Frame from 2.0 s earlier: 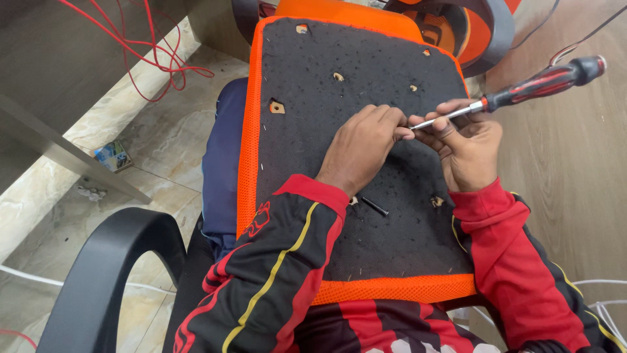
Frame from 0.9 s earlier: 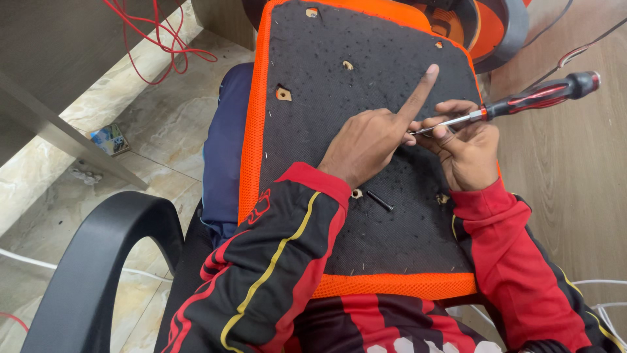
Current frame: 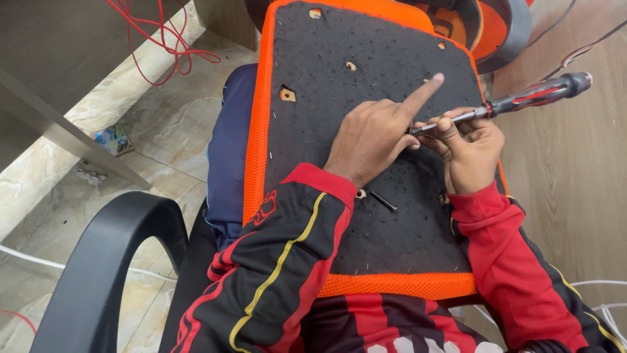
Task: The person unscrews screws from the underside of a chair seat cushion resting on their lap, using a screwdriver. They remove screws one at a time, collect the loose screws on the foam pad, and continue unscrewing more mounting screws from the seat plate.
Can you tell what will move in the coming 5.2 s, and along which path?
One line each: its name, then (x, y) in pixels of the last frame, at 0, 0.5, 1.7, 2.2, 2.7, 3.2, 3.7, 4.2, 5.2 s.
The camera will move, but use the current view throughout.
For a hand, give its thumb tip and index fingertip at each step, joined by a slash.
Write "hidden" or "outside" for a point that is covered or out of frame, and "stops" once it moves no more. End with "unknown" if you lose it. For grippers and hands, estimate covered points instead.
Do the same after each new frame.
red and black screwdriver: (505, 106) (510, 109) (499, 108) (496, 109) (495, 110) (495, 110) (499, 108) (449, 104) (232, 36)
short black screw: (412, 130) (323, 74) hidden hidden hidden hidden hidden (290, 94) hidden
left hand: (419, 145)/(433, 79) (341, 62)/(341, 54) (319, 89)/(321, 56) (275, 70)/(266, 38) (283, 82)/(269, 37) (287, 83)/(240, 10) (294, 84)/(283, 14) (430, 129)/(440, 100) (263, 50)/(251, 21)
right hand: (443, 120)/(446, 116) (452, 115)/(455, 112) (440, 120)/(443, 119) (439, 120)/(441, 120) (440, 120)/(441, 120) (440, 119)/(442, 119) (440, 120)/(444, 117) (420, 138)/(416, 126) (421, 131)/(420, 122)

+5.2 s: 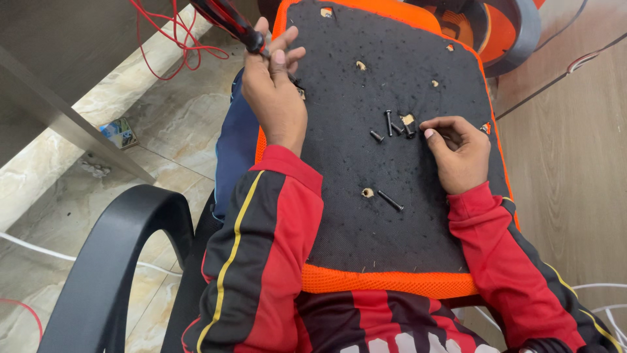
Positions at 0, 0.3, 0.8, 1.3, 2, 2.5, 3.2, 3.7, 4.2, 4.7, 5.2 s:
red and black screwdriver: (245, 33) (278, 31) (316, 35) (319, 29) (318, 22) (310, 17) (389, 46) (459, 132) (472, 132) (472, 131) (465, 132)
short black screw: hidden hidden hidden hidden hidden hidden hidden (410, 129) (390, 114) (376, 107) hidden
left hand: (275, 48)/(265, 19) (295, 53)/(288, 22) (310, 59)/(313, 31) (308, 62)/(316, 43) (310, 63)/(309, 49) (301, 70)/(302, 52) (346, 73)/(352, 62) (394, 123)/(404, 113) (395, 132)/(397, 80) (372, 107)/(381, 83) (295, 93)/(282, 36)
right hand: (429, 132)/(428, 123) (429, 133)/(428, 124) (429, 135)/(427, 125) (429, 135)/(427, 126) (429, 135)/(427, 125) (428, 135)/(427, 125) (429, 133)/(428, 123) (439, 134)/(427, 114) (471, 121)/(452, 119) (472, 121)/(453, 118) (460, 120)/(440, 122)

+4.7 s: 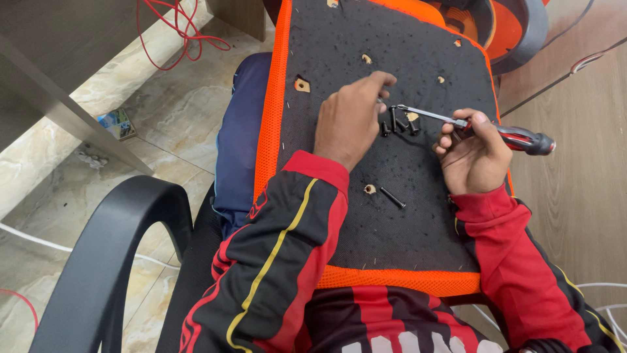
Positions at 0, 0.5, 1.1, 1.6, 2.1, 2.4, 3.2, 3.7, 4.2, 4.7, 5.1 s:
red and black screwdriver: (478, 128) (471, 129) (474, 129) (476, 129) (479, 133) (479, 133) (485, 129) (493, 129) (495, 124) (481, 130) (477, 134)
short black screw: (382, 101) hidden hidden (302, 83) stops
short black screw: (385, 129) (385, 129) (385, 129) (385, 129) (385, 129) (385, 129) (385, 129) (408, 174) hidden hidden hidden
left hand: (377, 102)/(388, 77) (299, 85)/(287, 27) (308, 89)/(315, 39) (405, 115)/(408, 72) (407, 130)/(407, 121) (407, 131)/(406, 123) (377, 111)/(401, 93) (382, 113)/(399, 104) (383, 130)/(401, 97) (403, 131)/(400, 120) (402, 135)/(412, 117)
right hand: (479, 118)/(459, 114) (466, 117)/(446, 118) (466, 118)/(447, 119) (470, 120)/(453, 117) (472, 123)/(453, 122) (472, 124)/(454, 122) (478, 117)/(464, 118) (486, 113)/(468, 138) (497, 106)/(475, 115) (456, 127)/(454, 116) (436, 133)/(432, 126)

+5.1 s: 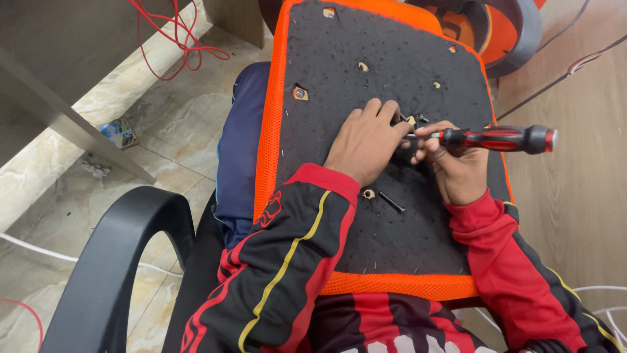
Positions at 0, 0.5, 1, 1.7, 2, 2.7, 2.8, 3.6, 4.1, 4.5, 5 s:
red and black screwdriver: (470, 138) (454, 111) (366, 119) (365, 141) stops
black seat cushion with orange trim: (380, 142) (380, 142) (380, 142) (380, 142) (380, 142) (380, 142) (380, 142) (372, 129) stops
short black screw: hidden hidden hidden hidden (431, 148) (385, 192) (377, 198) (377, 158) (372, 176) (377, 163) (372, 167)
left hand: (398, 140)/(407, 123) (405, 140)/(407, 122) (413, 136)/(424, 128) (428, 125)/(440, 70) (419, 142)/(444, 84) (351, 215)/(360, 197) (350, 207)/(359, 191) (341, 185)/(353, 167) (343, 187)/(356, 180) (309, 186)/(336, 176) (337, 191)/(347, 171)
right hand: (431, 138)/(426, 131) (436, 132)/(430, 133) (410, 151)/(412, 136) (414, 142)/(432, 128) (435, 152)/(440, 145) (392, 207)/(387, 189) (383, 205)/(377, 191) (382, 159)/(387, 146) (379, 171)/(379, 159) (393, 153)/(398, 145) (384, 161)/(392, 150)

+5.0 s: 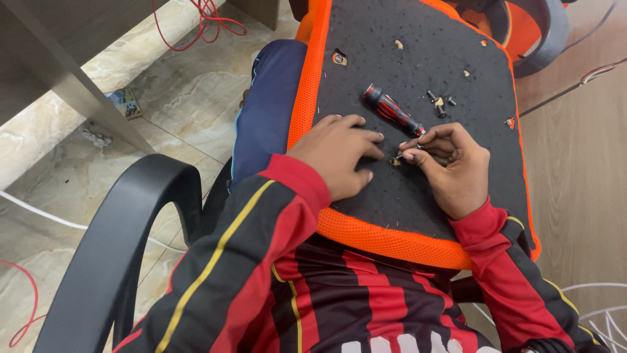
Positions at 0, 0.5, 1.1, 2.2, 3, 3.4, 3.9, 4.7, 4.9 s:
red and black screwdriver: (407, 121) (407, 121) (407, 121) (407, 121) (410, 136) (401, 131) (491, 124) (477, 135) (475, 126)
short black screw: (404, 154) (403, 149) hidden hidden (383, 168) hidden hidden hidden hidden
left hand: (365, 176)/(376, 157) (396, 156)/(393, 147) (395, 170)/(393, 158) (352, 100)/(291, 70) (400, 113)/(402, 87) (401, 186)/(397, 168) (393, 172)/(401, 159) (387, 176)/(415, 109) (388, 177)/(416, 109)
right hand: (413, 150)/(424, 139) (408, 152)/(421, 143) (407, 160)/(419, 156) (394, 169)/(398, 162) (413, 156)/(424, 137) (426, 154)/(424, 142) (451, 152)/(442, 147) (423, 154)/(426, 147) (422, 151)/(423, 145)

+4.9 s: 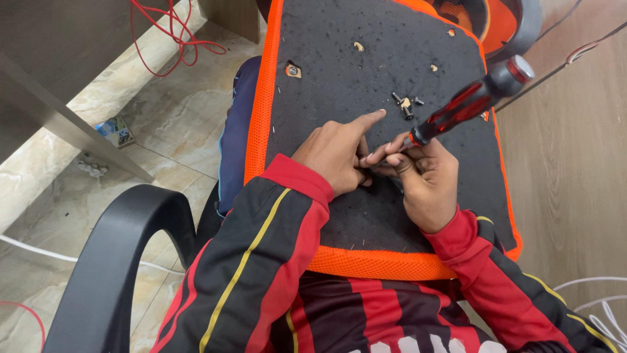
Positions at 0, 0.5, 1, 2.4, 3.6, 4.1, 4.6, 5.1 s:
red and black screwdriver: (436, 125) (414, 124) (412, 125) (416, 126) (408, 110) stops
left hand: (362, 182)/(383, 111) (367, 181)/(382, 115) (365, 176)/(380, 114) (362, 177)/(379, 111) (364, 173)/(377, 131) (362, 172)/(381, 121) (358, 169)/(381, 106) (360, 169)/(380, 109)
right hand: (391, 152)/(392, 147) (378, 155)/(383, 144) (374, 157)/(380, 143) (378, 158)/(375, 139) (376, 147)/(375, 134) stops

